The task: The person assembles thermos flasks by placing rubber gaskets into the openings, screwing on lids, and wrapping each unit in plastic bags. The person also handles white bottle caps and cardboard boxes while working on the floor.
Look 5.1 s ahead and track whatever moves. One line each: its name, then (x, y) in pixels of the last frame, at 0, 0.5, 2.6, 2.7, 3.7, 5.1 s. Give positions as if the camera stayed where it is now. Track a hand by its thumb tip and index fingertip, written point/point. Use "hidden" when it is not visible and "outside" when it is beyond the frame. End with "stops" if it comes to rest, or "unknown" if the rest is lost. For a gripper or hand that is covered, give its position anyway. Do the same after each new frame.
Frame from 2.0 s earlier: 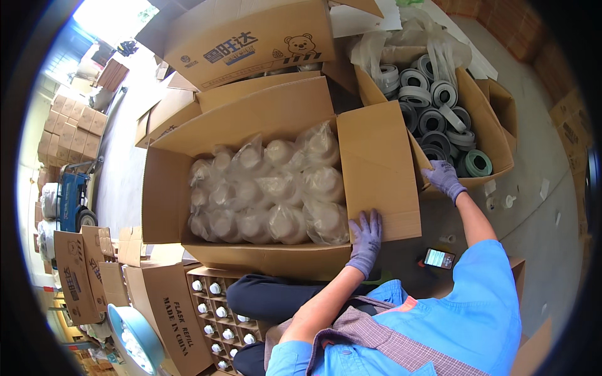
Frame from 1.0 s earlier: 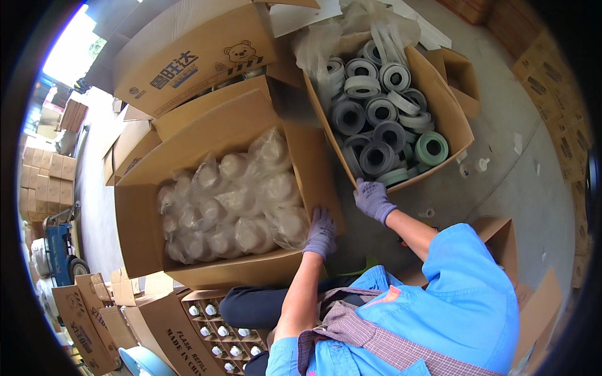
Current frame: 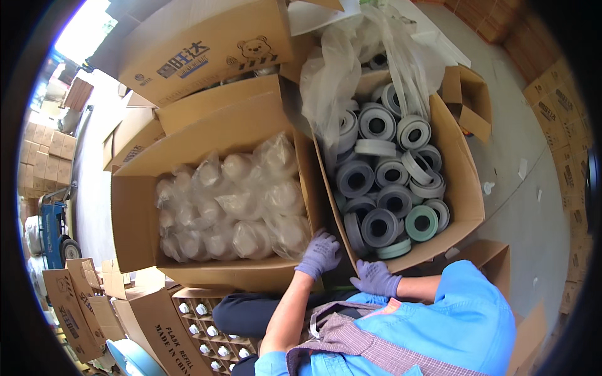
cardboard box of grey and green lids: (393, 177) (379, 176) stops
left hand: (339, 254)/(337, 248) (241, 294)/(240, 289) (289, 368)/(280, 370) (291, 369)/(284, 372) outside (466, 278)/(479, 263)
right hand: (350, 280)/(362, 270) (388, 109)/(397, 99) (316, 165)/(302, 151) (289, 188)/(271, 178) (226, 312)/(214, 305) (215, 362)/(209, 359)

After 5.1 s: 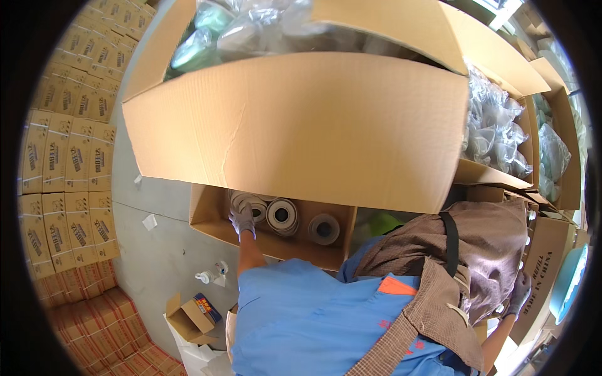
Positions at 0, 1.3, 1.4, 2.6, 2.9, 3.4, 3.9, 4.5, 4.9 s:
left hand: (248, 204)/(228, 207) (285, 141)/(276, 136) (305, 145)/(297, 139) outside (466, 5)/outside (495, 258)/(510, 255) (497, 256)/(509, 259) (501, 244)/(514, 246) (472, 302)/(484, 305)
right hand: (522, 273)/(523, 272) (557, 305)/(556, 308) (548, 325)/(545, 327) (507, 286)/(510, 282) (492, 295)/(501, 295) (449, 309)/(447, 305) (377, 357)/(373, 362) (419, 348)/(414, 347) (371, 337)/(368, 338)

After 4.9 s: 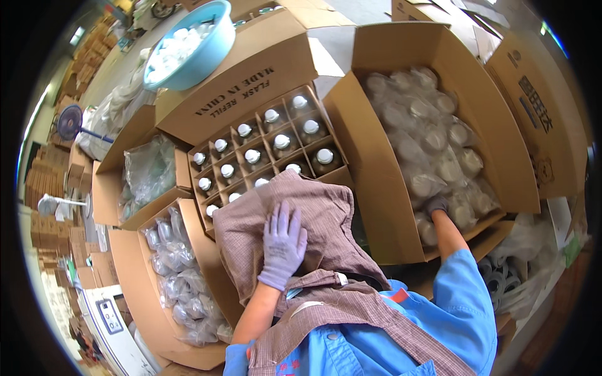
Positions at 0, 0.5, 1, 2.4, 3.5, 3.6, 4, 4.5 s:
cream thermos flask shell with handle: hidden (417, 185) (261, 243) (283, 252) (351, 232) (356, 231) (335, 234) (326, 234)
beige flask cup cap: hidden (458, 255) hidden hidden (254, 298) (270, 319) (280, 302) (280, 302)
glass flask liner with white stopper: (325, 160) (325, 160) (328, 160) (275, 199) (305, 261) (313, 261) (306, 237) (291, 227)
left hand: (304, 234)/(296, 212) (291, 258)/(285, 246) (238, 239)/(242, 237) (237, 212)/(244, 172) (262, 302)/(258, 281) (279, 312)/(261, 281) (285, 285)/(241, 248) (265, 263)/(242, 248)
right hand: (430, 202)/(432, 200) (469, 186)/(467, 165) (323, 157)/(323, 137) (292, 223)/(258, 188) (388, 234)/(383, 216) (391, 237)/(386, 219) (390, 234)/(383, 213) (377, 234)/(371, 212)

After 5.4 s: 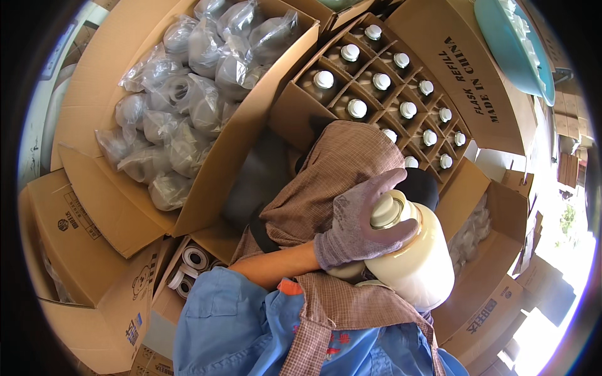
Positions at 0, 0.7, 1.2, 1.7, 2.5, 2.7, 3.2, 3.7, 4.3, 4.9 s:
cream thermos flask shell with handle: (412, 256) (403, 243) (424, 268) (403, 227) (401, 224) (397, 229) (373, 227) stops
beige flask cup cap: (346, 271) (346, 271) (363, 245) (337, 256) hidden hidden hidden hidden hidden hidden
glass flask liner with white stopper: (384, 209) (350, 208) (369, 243) hidden hidden hidden hidden (436, 232) stops
beige screw-on flask base with black gasket: hidden hidden hidden hidden (246, 268) (234, 268) (315, 156) (486, 137) (466, 138) (440, 188)
left hand: (410, 228)/(410, 180) (384, 250)/(380, 176) (360, 252)/(352, 210) (344, 254)/(330, 252) (235, 271)/(229, 272) (232, 270)/(221, 260) (276, 188)/(345, 155) (488, 214)/(501, 144) (481, 185)/(477, 126) (428, 226)/(461, 178)
right hand: (399, 272)/(411, 259) (439, 280)/(438, 269) (451, 314)/(450, 309) (444, 267)/(448, 259) (449, 212)/(449, 201) (440, 219)/(443, 210) (377, 257)/(455, 195) (497, 183)/(510, 142) (483, 186)/(492, 155) (489, 213)/(479, 169)

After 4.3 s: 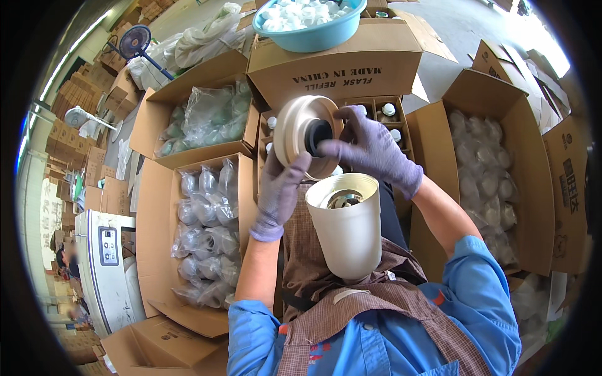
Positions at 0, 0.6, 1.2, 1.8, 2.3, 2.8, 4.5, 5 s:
cream thermos flask shell with handle: (345, 227) (345, 227) (345, 227) (345, 227) (345, 227) (334, 238) (360, 259) (356, 267)
beige screw-on flask base with black gasket: (309, 137) (338, 172) (343, 186) (341, 180) (335, 184) (327, 189) (405, 252) (403, 275)
left hand: (303, 158)/(293, 131) (324, 204)/(324, 158) (323, 203)/(335, 182) (284, 160)/(299, 140) (290, 159)/(300, 149) (295, 169)/(306, 159) (357, 232)/(352, 222) (353, 242)/(355, 240)
right hand: (321, 151)/(341, 116) (365, 147)/(348, 132) (366, 195)/(354, 175) (369, 195)/(352, 161) (370, 200)/(348, 164) (350, 263)/(321, 204) (422, 263)/(408, 246) (418, 289)/(415, 269)

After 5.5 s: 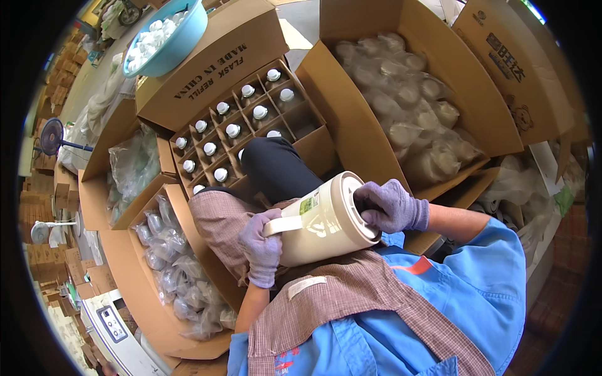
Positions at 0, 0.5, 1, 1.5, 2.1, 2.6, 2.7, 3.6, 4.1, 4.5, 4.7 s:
cream thermos flask shell with handle: (315, 226) (310, 221) (284, 217) (280, 205) (264, 213) (264, 213) (264, 213) (264, 213) (264, 213) (264, 213) (268, 234)
beige flask cup cap: hidden (236, 238) (217, 180) (240, 145) (221, 157) (221, 157) (221, 157) (221, 157) (221, 157) (221, 157) (203, 202)
beige screw-on flask base with black gasket: (357, 209) (361, 208) (326, 235) (298, 255) hidden hidden hidden hidden hidden hidden hidden
clear plastic bag: hidden hidden (211, 324) (215, 317) (120, 229) (168, 113) (171, 121) (189, 120) (201, 151) (231, 186) (234, 205)
left hand: (278, 225)/(279, 223) (288, 230)/(287, 225) (282, 189)/(284, 185) (216, 297)/(214, 301) (137, 196)/(142, 190) (211, 154)/(195, 130) (191, 148)/(191, 141) (190, 155)/(183, 153) (210, 216)/(204, 217) (237, 253)/(230, 249) (288, 296)/(287, 289)
right hand: (364, 220)/(360, 201) (356, 208)/(355, 210) (218, 141)/(215, 132) (243, 127)/(239, 121) (194, 159)/(190, 147) (186, 101)/(193, 109) (186, 105)/(188, 115) (230, 103)/(228, 99) (262, 164)/(261, 154) (312, 219)/(305, 208) (282, 217)/(266, 209)

